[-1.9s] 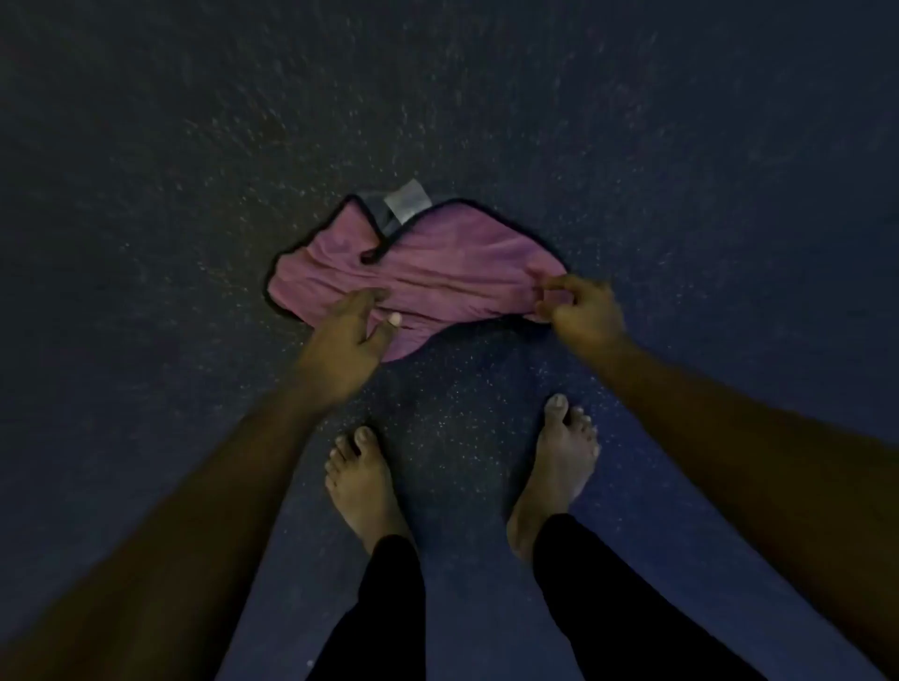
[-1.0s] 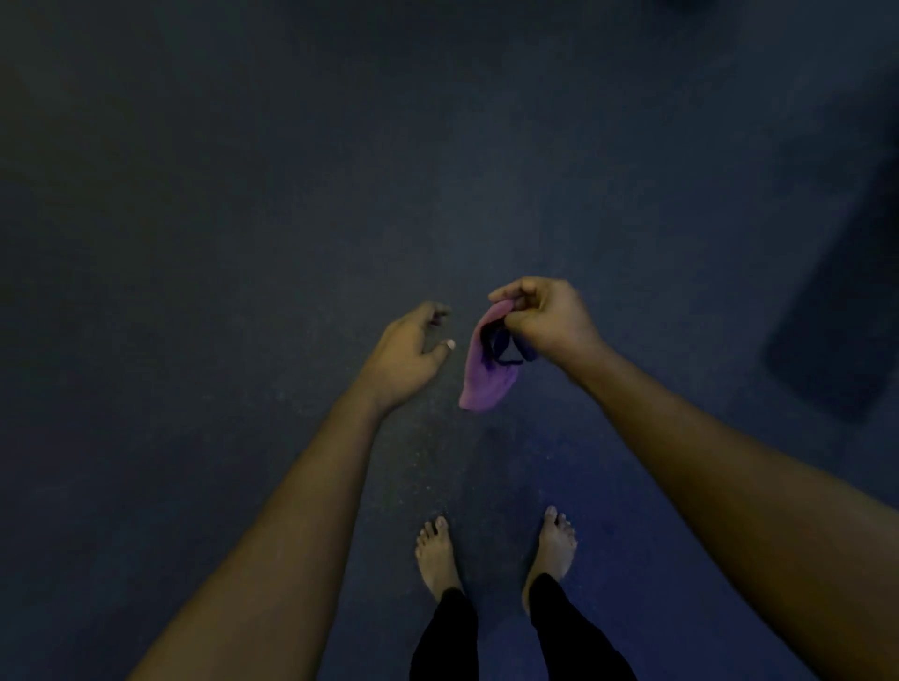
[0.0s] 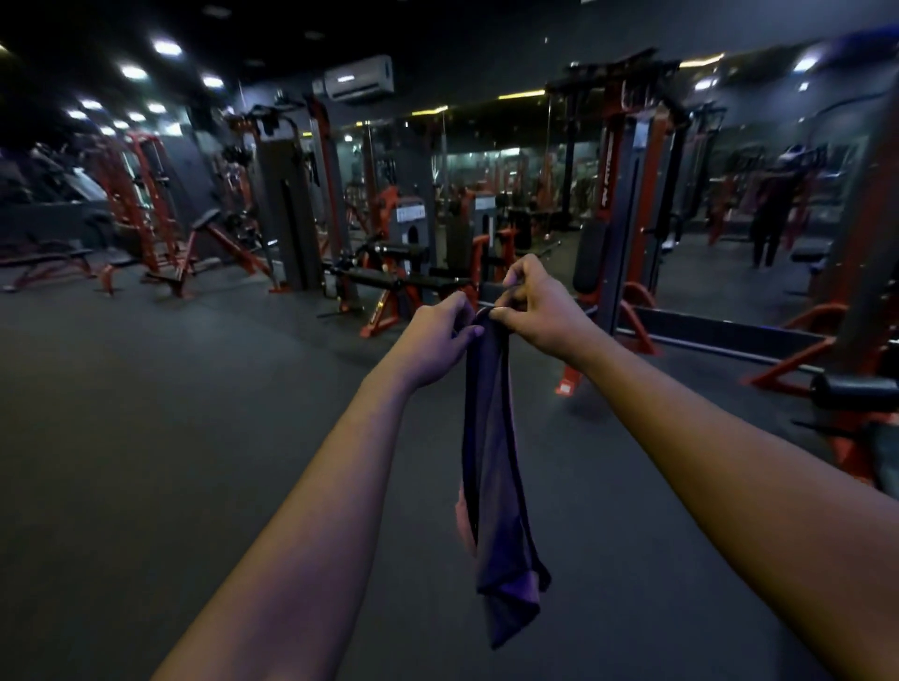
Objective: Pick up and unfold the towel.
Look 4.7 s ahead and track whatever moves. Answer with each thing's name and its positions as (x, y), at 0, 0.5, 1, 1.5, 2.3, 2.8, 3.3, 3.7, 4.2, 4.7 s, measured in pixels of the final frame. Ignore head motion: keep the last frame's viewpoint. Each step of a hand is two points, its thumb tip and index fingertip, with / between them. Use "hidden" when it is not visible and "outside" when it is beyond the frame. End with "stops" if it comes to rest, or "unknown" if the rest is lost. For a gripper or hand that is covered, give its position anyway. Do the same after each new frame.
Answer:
pink and grey towel: (496, 470) (440, 388) (469, 383) (460, 380) (433, 407) (424, 401) (449, 431) (473, 499) (482, 465) (484, 472)
left hand: (479, 329)/(468, 326) (420, 232)/(422, 231) (386, 212)/(390, 215) (340, 238)/(340, 235) (284, 273)/(280, 267) (275, 279)/(275, 280) (327, 293)/(331, 309) (417, 340)/(409, 356) (455, 347)/(449, 362) (435, 366)/(452, 349)
right hand: (496, 314)/(509, 289) (501, 332)/(500, 329) (531, 336)/(541, 339) (569, 330)/(564, 331) (535, 311)/(533, 328) (533, 319)/(537, 329) (539, 322)/(543, 320) (509, 366)/(505, 372) (472, 372)/(472, 354) (475, 351)/(470, 349)

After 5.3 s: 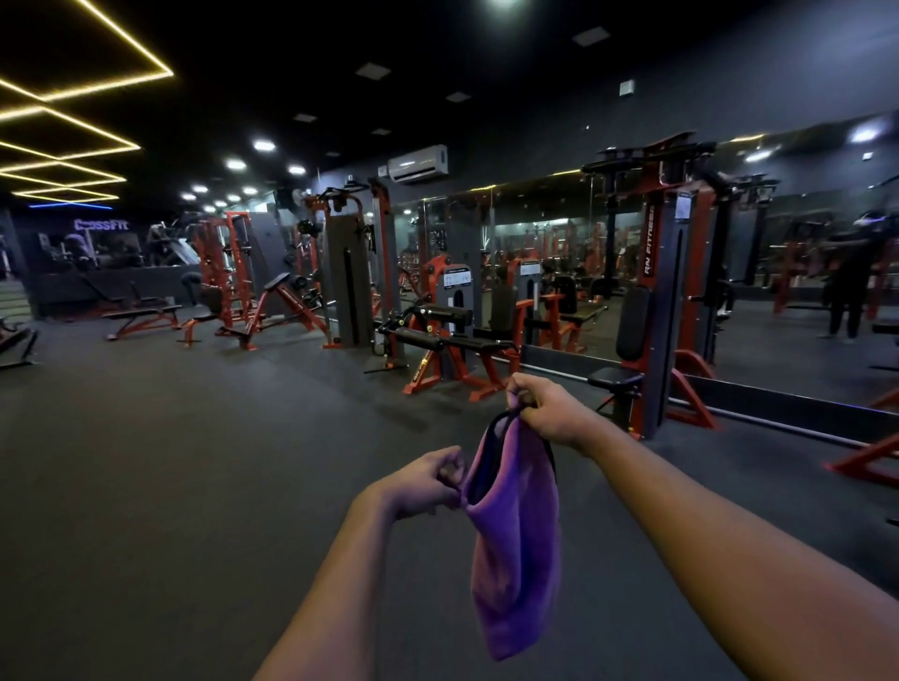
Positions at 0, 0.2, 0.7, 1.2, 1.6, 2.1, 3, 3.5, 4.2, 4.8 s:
pink and grey towel: (513, 534) (526, 523) (536, 555) (505, 560) (471, 526) (482, 525) (500, 542) (472, 528) (486, 482) (525, 457)
left hand: (456, 502)/(458, 483) (489, 494)/(494, 478) (491, 473)/(491, 464) (480, 445)/(464, 443) (480, 410)/(462, 413) (467, 404)/(454, 407) (468, 420)/(462, 417) (467, 394)/(462, 386) (476, 426)/(467, 429) (448, 463)/(425, 482)
right hand: (532, 413)/(513, 411) (548, 413)/(523, 414) (584, 442)/(552, 447) (540, 455)/(547, 454) (537, 442)/(529, 441) (513, 436)/(514, 437) (551, 423)/(545, 436) (485, 384)/(487, 406) (518, 339)/(512, 350) (647, 338)/(639, 350)

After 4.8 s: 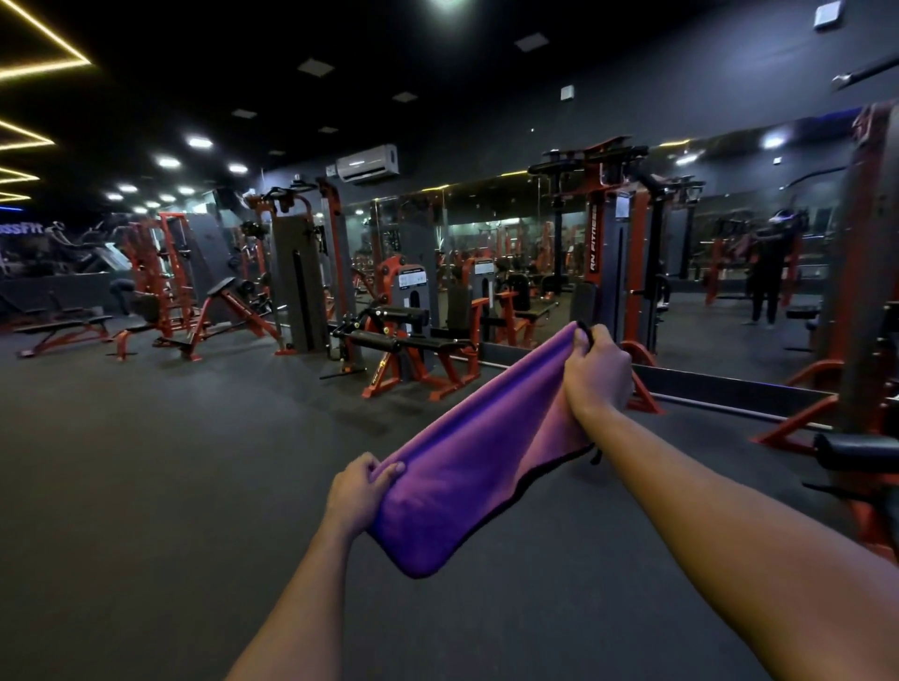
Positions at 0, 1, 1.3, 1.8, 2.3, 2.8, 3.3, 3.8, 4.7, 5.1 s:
pink and grey towel: (478, 452) (465, 513) (469, 517) (462, 500) (464, 494) (489, 465) (487, 451) (387, 421) (320, 339) (313, 331)
left hand: (403, 465)/(379, 485) (378, 427)/(359, 430) (449, 408)/(436, 405) (433, 405)/(434, 385) (448, 438)/(432, 439) (430, 441)/(428, 434) (423, 409)/(423, 427) (354, 377)/(352, 389) (292, 321)/(286, 324) (292, 316)/(289, 319)
right hand: (587, 330)/(581, 342) (543, 407)/(545, 421) (457, 422)/(457, 438) (465, 440)/(452, 433) (484, 407)/(482, 429) (521, 398)/(513, 420) (517, 378)/(510, 390) (425, 378)/(427, 387) (341, 318)/(342, 322) (330, 314)/(332, 319)

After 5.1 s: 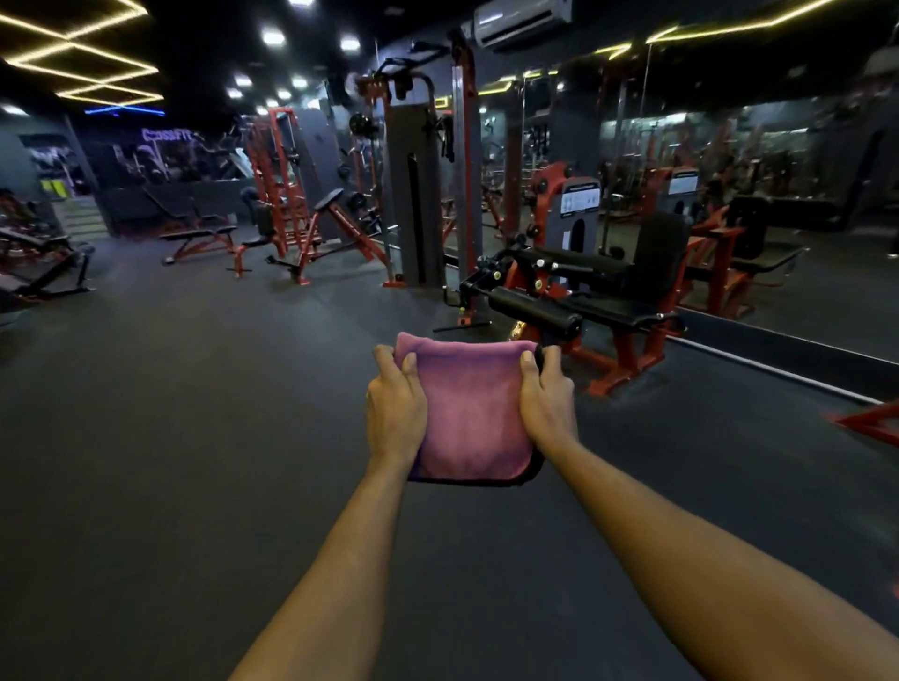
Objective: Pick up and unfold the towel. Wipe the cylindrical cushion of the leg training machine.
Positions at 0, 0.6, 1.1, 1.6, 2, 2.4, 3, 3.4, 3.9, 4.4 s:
pink and grey towel: (472, 411) (471, 289) (471, 268) (492, 275) (506, 276) (501, 258) (504, 244) (507, 245) (506, 248) (500, 253)
left hand: (407, 354)/(398, 360) (440, 262)/(438, 267) (453, 250)/(449, 252) (483, 265)/(483, 261) (500, 270)/(504, 267) (499, 256)/(505, 248) (510, 231)/(511, 232) (503, 238)/(510, 235) (503, 242)/(509, 236) (505, 240)/(505, 243)
right hand: (530, 351)/(530, 363) (503, 261)/(504, 271) (495, 251)/(497, 257) (507, 269)/(515, 270) (515, 273)/(523, 272) (504, 256)/(512, 248) (510, 248)/(512, 249) (520, 246)/(522, 243) (516, 248)/(520, 246) (496, 252)/(506, 262)

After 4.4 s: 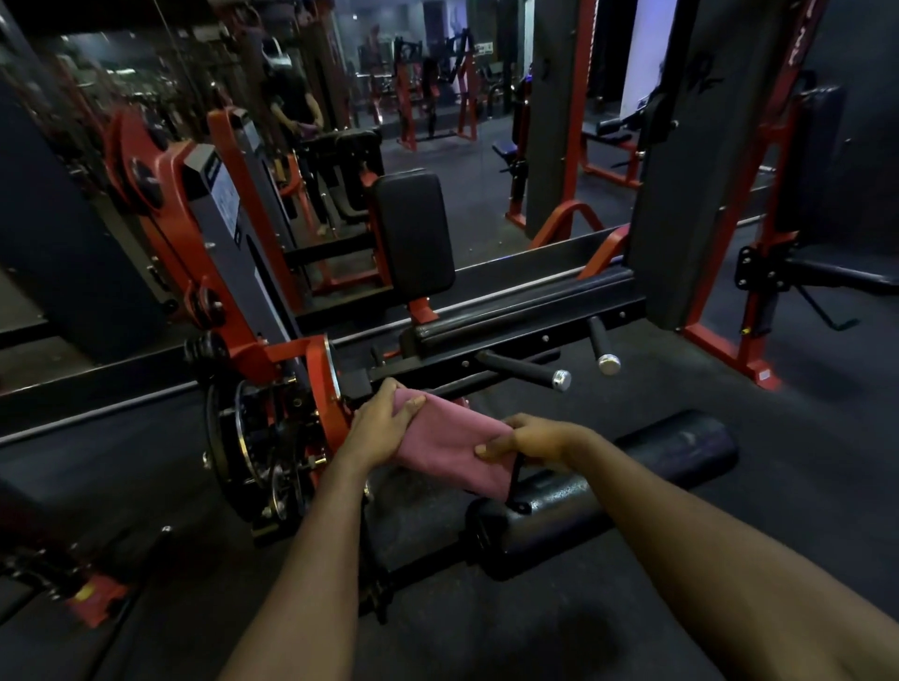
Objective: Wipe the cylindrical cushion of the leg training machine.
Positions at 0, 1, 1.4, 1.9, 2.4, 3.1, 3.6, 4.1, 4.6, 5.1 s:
pink and grey towel: (452, 445) (519, 502) (543, 487) (505, 509) (511, 511) (535, 492) (547, 485) (560, 479) (579, 471) (596, 465)
left hand: (418, 398)/(407, 403) (449, 505)/(454, 496) (471, 518)/(470, 497) (468, 530)/(469, 515) (473, 527)/(467, 505) (477, 491)/(483, 497) (477, 497)/(476, 493) (479, 497)/(474, 486) (494, 497)/(483, 485) (528, 486)/(516, 471)
right hand: (474, 460)/(481, 450) (485, 509)/(490, 474) (526, 505)/(529, 479) (476, 510)/(483, 483) (481, 521)/(491, 488) (523, 503)/(523, 467) (533, 500)/(529, 464) (548, 495)/(541, 459) (568, 485)/(559, 451) (582, 480)/(572, 448)

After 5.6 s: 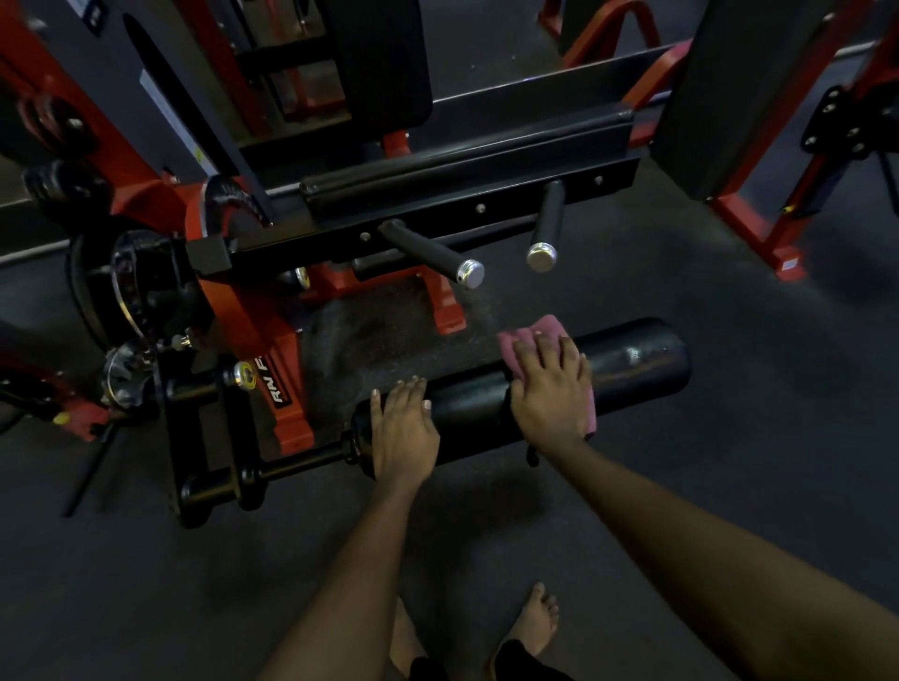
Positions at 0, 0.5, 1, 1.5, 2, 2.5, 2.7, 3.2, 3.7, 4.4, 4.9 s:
pink and grey towel: (546, 374) (595, 365) (628, 352) (655, 343) (648, 336) (647, 331) (603, 352) (582, 363) (564, 365) (555, 367) (482, 398)
left hand: (421, 399)/(417, 376) (457, 388)/(459, 364) (461, 389)/(462, 366) (461, 393)/(464, 371) (463, 394)/(465, 372) (464, 396)/(463, 371) (467, 409)/(464, 378) (471, 415)/(466, 381) (451, 411)/(445, 379) (378, 413)/(368, 394) (355, 422)/(358, 398)
right hand: (520, 382)/(524, 342) (562, 365)/(581, 333) (597, 352)/(608, 320) (624, 343)/(633, 308) (615, 315)/(623, 309) (626, 310)/(627, 309) (580, 352)/(580, 329) (559, 362)/(560, 338) (537, 362)/(542, 341) (534, 383)/(538, 350) (454, 411)/(462, 374)

